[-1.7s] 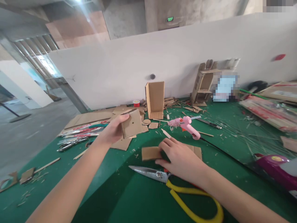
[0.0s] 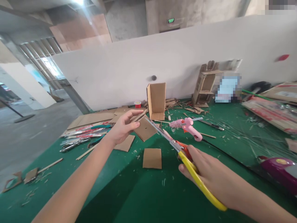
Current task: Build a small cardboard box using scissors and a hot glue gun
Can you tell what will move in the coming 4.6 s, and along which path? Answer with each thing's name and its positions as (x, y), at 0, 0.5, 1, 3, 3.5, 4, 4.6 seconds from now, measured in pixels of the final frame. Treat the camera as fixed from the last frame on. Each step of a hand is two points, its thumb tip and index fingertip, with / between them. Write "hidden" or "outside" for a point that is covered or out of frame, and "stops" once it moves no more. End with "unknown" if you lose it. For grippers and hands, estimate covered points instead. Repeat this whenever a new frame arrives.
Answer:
small partly built cardboard box: (145, 127) (147, 129) (148, 130) (128, 119) (124, 118) (130, 121) (152, 121)
scissors with yellow and red handles: (182, 152) (182, 152) (182, 152) (178, 127) (144, 130) (149, 137) (149, 137)
cardboard square marked F4: (152, 158) (152, 158) (152, 158) (152, 158) (152, 158) (150, 159) (167, 131)
left hand: (141, 122)/(143, 112) (143, 123)/(145, 114) (145, 124)/(146, 115) (129, 113)/(131, 111) (121, 106)/(124, 103) (125, 109)/(136, 114) (148, 118)/(150, 119)
right hand: (178, 162)/(186, 164) (180, 161)/(185, 161) (180, 161)/(185, 162) (171, 132)/(180, 142) (152, 134)/(153, 130) (144, 172)/(147, 155) (161, 138)/(170, 119)

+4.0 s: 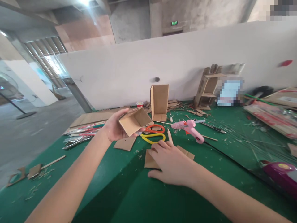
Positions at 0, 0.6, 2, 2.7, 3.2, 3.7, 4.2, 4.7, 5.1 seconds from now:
small partly built cardboard box: (135, 121) (156, 121) (156, 131) (163, 125) (163, 126) (164, 128) (163, 127) (164, 126) (165, 126)
cardboard square marked F4: (152, 159) (170, 132) (168, 137) (173, 137) (172, 134) (173, 133) (171, 134) (172, 135) (169, 137)
left hand: (131, 109)/(141, 115) (152, 119)/(155, 120) (156, 121)/(161, 129) (160, 123)/(163, 124) (161, 124)/(163, 122) (168, 133)/(165, 125) (170, 135)/(165, 126) (173, 137)/(166, 124) (170, 140)/(164, 115)
right hand: (147, 171)/(150, 155) (165, 139)/(175, 121) (167, 147)/(170, 125) (179, 130)/(179, 130) (180, 129)/(182, 132) (180, 128)/(183, 131) (179, 129)/(182, 132) (178, 130)/(181, 135) (174, 136)/(174, 132)

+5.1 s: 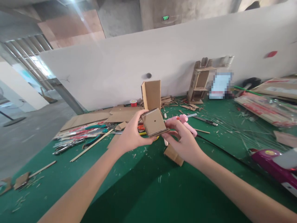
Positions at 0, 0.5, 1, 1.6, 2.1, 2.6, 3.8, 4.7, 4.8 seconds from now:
small partly built cardboard box: (153, 122) (152, 128) (153, 123) (151, 120) (144, 118) (147, 119) (142, 122) (151, 143) (149, 140)
cardboard square marked F4: (159, 133) (154, 141) (161, 132) hidden hidden hidden (147, 132) (160, 154) (161, 153)
pale pink craft knife: (166, 141) (166, 141) (166, 141) (165, 135) (165, 140) (167, 142) (165, 137) (167, 137) (167, 137)
left hand: (158, 136)/(152, 111) (153, 139)/(151, 114) (147, 132)/(149, 120) (144, 129)/(149, 120) (137, 125)/(142, 115) (139, 126)/(146, 117) (141, 132)/(141, 111) (152, 168)/(152, 132) (151, 161)/(149, 130)
right hand: (163, 133)/(163, 128) (161, 139)/(161, 133) (166, 136)/(165, 124) (170, 142)/(165, 137) (159, 145)/(162, 140) (162, 139)/(159, 139) (161, 141)/(163, 133) (170, 150)/(169, 155) (175, 153)/(172, 156)

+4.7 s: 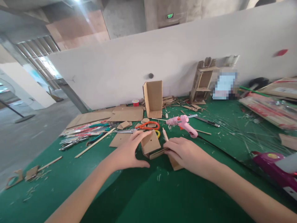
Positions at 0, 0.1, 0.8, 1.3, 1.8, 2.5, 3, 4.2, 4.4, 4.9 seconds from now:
small partly built cardboard box: (150, 142) (149, 139) (146, 134) stops
pink hot glue gun: (183, 123) (183, 123) (183, 123) (189, 118) (175, 139) (173, 140) (173, 142) (172, 144) stops
left hand: (151, 166)/(151, 131) (150, 159)/(149, 129) (149, 149)/(145, 127) (148, 145)/(141, 125) (147, 146)/(143, 124) (147, 146)/(143, 125) (147, 145)/(143, 124) stops
right hand: (169, 150)/(168, 154) (173, 152)/(170, 156) (190, 145)/(200, 152) (183, 125)/(183, 125) (165, 144)/(169, 147) (164, 144)/(170, 148) (164, 146)/(171, 151) (163, 149)/(170, 153) (163, 151)/(170, 155) (163, 149)/(169, 152)

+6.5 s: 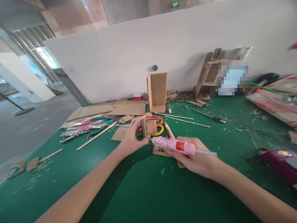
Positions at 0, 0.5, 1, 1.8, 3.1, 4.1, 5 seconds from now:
pink hot glue gun: (177, 145) (177, 144) (178, 144) (182, 136) (183, 135) (179, 135) (185, 134)
right hand: (170, 151)/(177, 156) (169, 150)/(177, 154) (170, 150)/(178, 155) (172, 141)/(176, 146) (173, 139)/(178, 143) (170, 140)/(177, 143) (174, 139)/(181, 143)

